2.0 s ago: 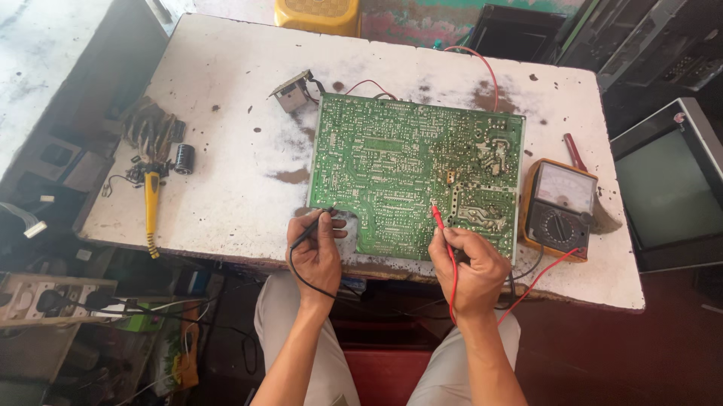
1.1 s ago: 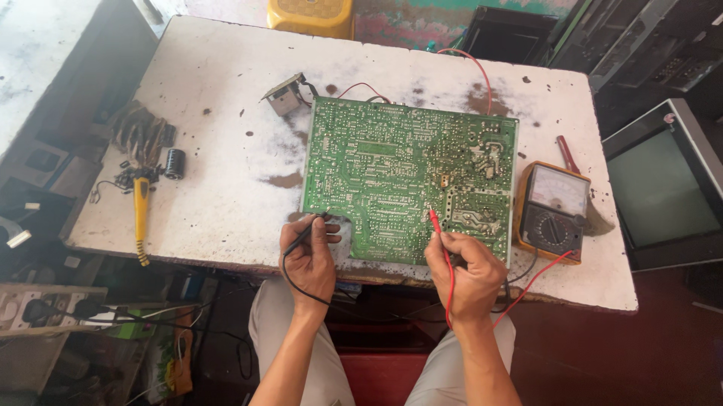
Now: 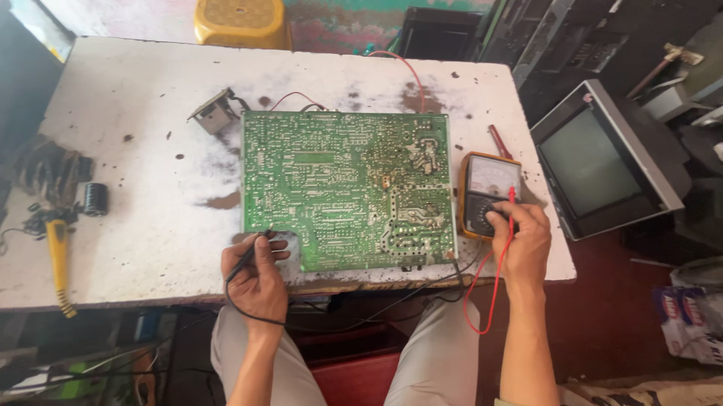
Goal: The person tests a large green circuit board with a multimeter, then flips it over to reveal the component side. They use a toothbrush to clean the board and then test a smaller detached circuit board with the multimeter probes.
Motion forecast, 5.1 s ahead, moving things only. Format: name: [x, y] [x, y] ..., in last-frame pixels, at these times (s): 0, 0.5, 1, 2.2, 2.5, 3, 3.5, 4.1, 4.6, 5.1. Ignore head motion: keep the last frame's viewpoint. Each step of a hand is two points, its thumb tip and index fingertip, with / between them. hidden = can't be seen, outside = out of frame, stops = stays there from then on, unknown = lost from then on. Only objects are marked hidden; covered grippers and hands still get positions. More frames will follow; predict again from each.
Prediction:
red multimeter probe: [512, 206] [419, 249] [385, 232] [384, 231] [385, 230] [384, 227] [383, 230] [382, 231] [418, 234] [458, 308]
black multimeter probe: [247, 255] [248, 256] [247, 257] [249, 254] [248, 255] [248, 255] [247, 257] [246, 255] [246, 257] [240, 272]
left hand: [264, 242]/[261, 241] [264, 244]/[263, 244] [263, 246]/[261, 245] [263, 244]/[260, 243] [262, 244]/[259, 242] [262, 244]/[260, 241] [261, 246]/[259, 244] [262, 245]/[260, 243] [260, 247]/[259, 243] [255, 259]/[254, 251]
right hand: [492, 215]/[497, 207] [425, 260]/[436, 242] [380, 240]/[386, 236] [379, 237]/[386, 238] [379, 234]/[387, 234] [379, 232]/[386, 226] [378, 233]/[387, 230] [378, 237]/[385, 235] [423, 245]/[429, 237] [451, 318]/[458, 310]

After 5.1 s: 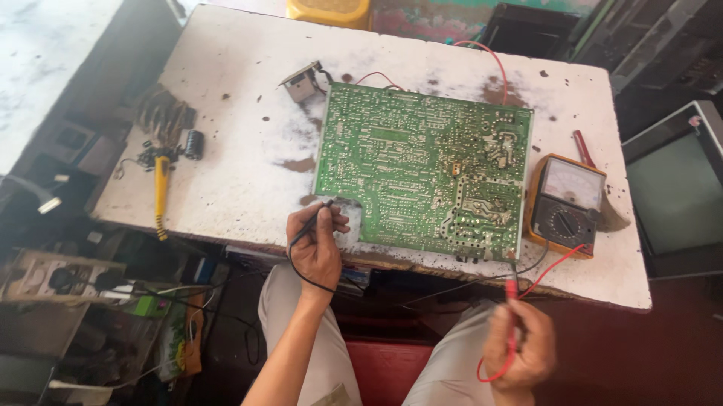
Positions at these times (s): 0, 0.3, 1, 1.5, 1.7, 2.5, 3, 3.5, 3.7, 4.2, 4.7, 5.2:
red multimeter probe: [512, 299] [485, 319] [467, 350] [621, 357] [576, 356] hidden hidden hidden hidden hidden hidden hidden
black multimeter probe: [310, 223] [362, 312] [437, 359] [648, 349] [590, 350] hidden hidden hidden hidden hidden hidden hidden
black power plug with cord: [63, 279] [63, 279] [63, 279] [63, 279] [63, 279] [55, 282] [61, 278] [62, 275] [53, 278] [158, 311] [233, 274] [237, 205]
left hand: [325, 214]/[325, 207] [374, 301]/[374, 292] [420, 367]/[412, 346] [178, 323]/[173, 322] [146, 342]/[144, 341] [28, 286]/[56, 272] [27, 284]/[40, 265] [34, 271]/[51, 263] [39, 276]/[49, 265] [160, 294]/[161, 299] [255, 265]/[245, 267] [261, 205]/[250, 199]
right hand: [503, 308]/[511, 301] [474, 343]/[480, 331] [470, 370]/[462, 350] [640, 356]/[630, 357] [598, 348]/[586, 343] [556, 362]/[575, 357] [557, 343]/[571, 332] [580, 297]/[591, 285] [589, 280]/[599, 270] [547, 243]/[597, 228] [530, 229]/[581, 196] [547, 207]/[544, 194]

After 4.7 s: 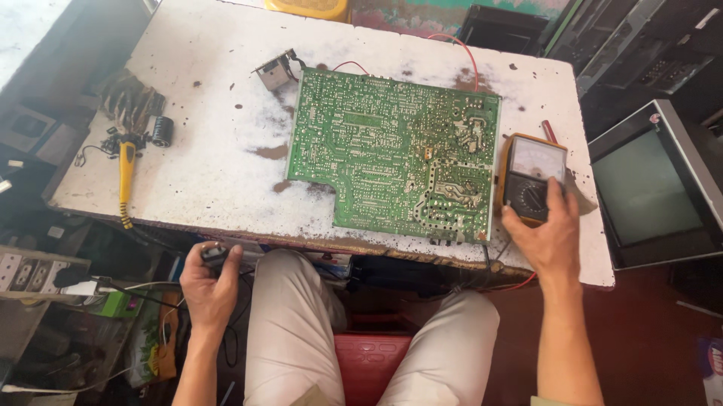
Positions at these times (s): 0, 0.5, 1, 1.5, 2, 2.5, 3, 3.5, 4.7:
large green and brown circuit board: [395, 155] [395, 155] [401, 152] [404, 136] [406, 109] [400, 125] [411, 117] [386, 163] [387, 153]
black power plug with cord: [214, 256] [219, 186] [276, 109] [283, 92] [273, 93] [276, 107] [278, 121] [252, 182] [281, 173]
red wire with gray suction cap: [465, 46] [465, 46] [465, 46] [474, 32] outside outside outside [484, 64] [472, 80]
small brown circuit board with socket: [276, 72] [276, 72] [276, 72] hidden hidden hidden hidden [319, 71] [316, 83]
left hand: [237, 248]/[227, 251] [242, 185]/[231, 179] [293, 126]/[301, 111] [306, 76]/[302, 69] [272, 13]/[275, 15] [237, 59]/[244, 61] [257, 47]/[263, 57] [277, 176]/[266, 155] [323, 203]/[301, 166]
right hand: [505, 211]/[552, 178] [519, 187]/[517, 176] [500, 134]/[494, 122] [513, 127]/[517, 108] [533, 151]/[561, 143] [534, 152]/[556, 147] [546, 137]/[565, 131] [499, 199]/[507, 202] [453, 58]/[462, 75]

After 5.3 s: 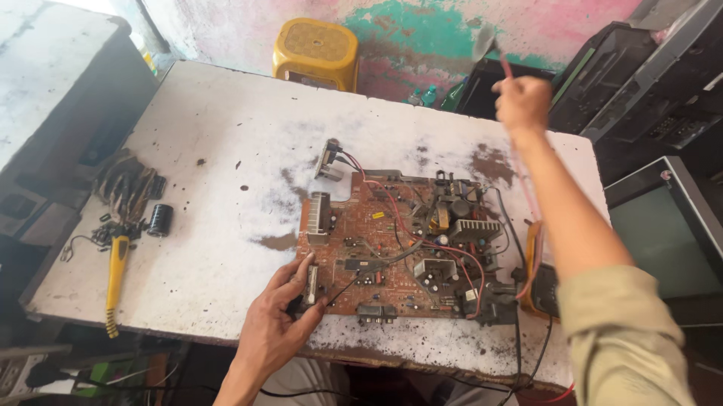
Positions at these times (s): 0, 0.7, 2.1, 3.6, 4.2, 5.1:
large green and brown circuit board: [398, 250] [405, 269] [398, 271] stops
black power plug with cord: [295, 307] [277, 314] hidden [267, 358] stops
red wire with gray suction cap: [506, 70] [584, 116] [374, 397] [311, 361] stops
small brown circuit board with socket: [329, 160] [329, 160] [291, 198] [273, 221] stops
left hand: [322, 305]/[315, 276] [306, 312]/[297, 271] [319, 253]/[320, 221] [294, 346]/[289, 332] stops
right hand: [504, 82]/[495, 92] [613, 130]/[602, 117] outside/[379, 395] [320, 375]/[324, 362] [319, 374]/[325, 361] [316, 376]/[322, 366]

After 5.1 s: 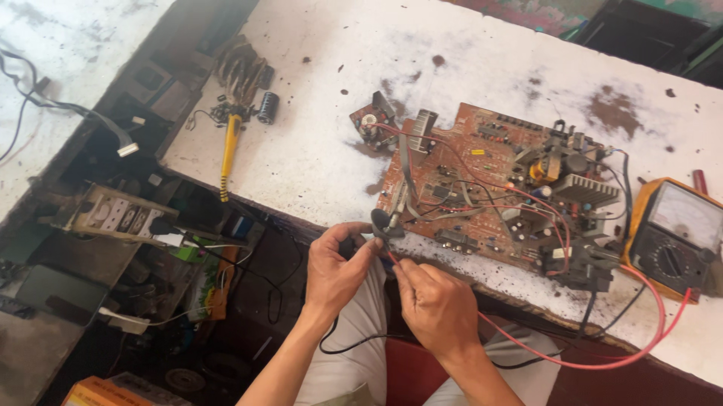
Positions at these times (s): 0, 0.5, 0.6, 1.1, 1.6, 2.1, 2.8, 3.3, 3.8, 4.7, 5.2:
large green and brown circuit board: [497, 194] [497, 194] [497, 194] [497, 194] [497, 194] [497, 194] [497, 194] [497, 194] [497, 194] [504, 200] [490, 227]
black power plug with cord: [349, 247] [334, 287] [336, 283] [357, 288] [453, 314] hidden hidden [379, 294] hidden hidden hidden
red wire with gray suction cap: [392, 257] [446, 329] [458, 328] [481, 325] stops
small brown circuit board with socket: [374, 122] [374, 122] [374, 122] [374, 122] [374, 122] [374, 122] [374, 122] [374, 122] [374, 122] [375, 137] [374, 145]
left hand: [377, 241]/[374, 230] [362, 284]/[361, 283] [364, 282]/[365, 276] [368, 299]/[368, 267] [460, 320]/[465, 296] [490, 245]/[503, 239] [481, 249]/[496, 234] [359, 256]/[361, 245] [380, 243]/[377, 224] [407, 245]/[398, 207] [385, 270]/[375, 223]
right hand: [397, 271]/[402, 265] [451, 341]/[456, 341] [462, 337]/[463, 330] [399, 351]/[406, 316] [427, 367]/[418, 353] [421, 367]/[436, 347] [399, 352]/[406, 335] [394, 345]/[397, 340] [430, 334]/[435, 317] [467, 268]/[482, 243] [437, 294]/[451, 270]

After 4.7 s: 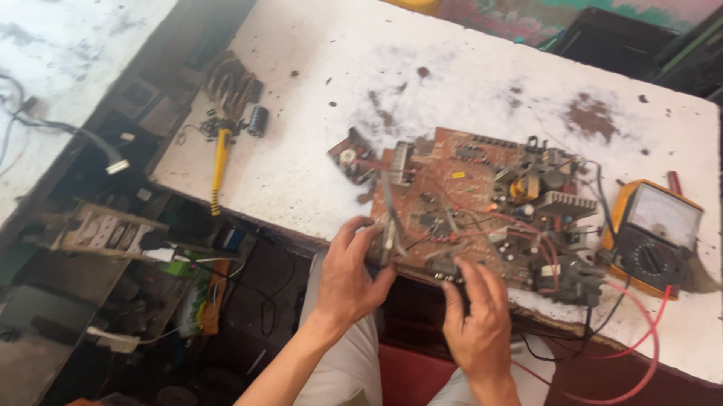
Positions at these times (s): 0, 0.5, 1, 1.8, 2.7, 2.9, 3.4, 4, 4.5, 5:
large green and brown circuit board: [480, 217] [470, 241] stops
green and yellow screwdriver: hidden hidden hidden hidden [356, 267] [340, 278] [326, 286] [418, 283] hidden hidden
left hand: [389, 263]/[378, 226] [367, 289]/[356, 242] [342, 194]/[355, 145] [315, 220]/[304, 215] [353, 281]/[378, 281] [347, 296]/[375, 297] [348, 297]/[374, 288] [345, 297]/[377, 291] [351, 298]/[382, 292] [347, 285]/[380, 281]
right hand: [449, 284]/[462, 258] [420, 309]/[434, 286] [420, 378]/[419, 359] [419, 324]/[427, 307] [385, 307]/[383, 285] [384, 335]/[378, 307] [350, 292]/[351, 283] [417, 292]/[423, 288] [386, 257]/[388, 248] [419, 239]/[424, 237]

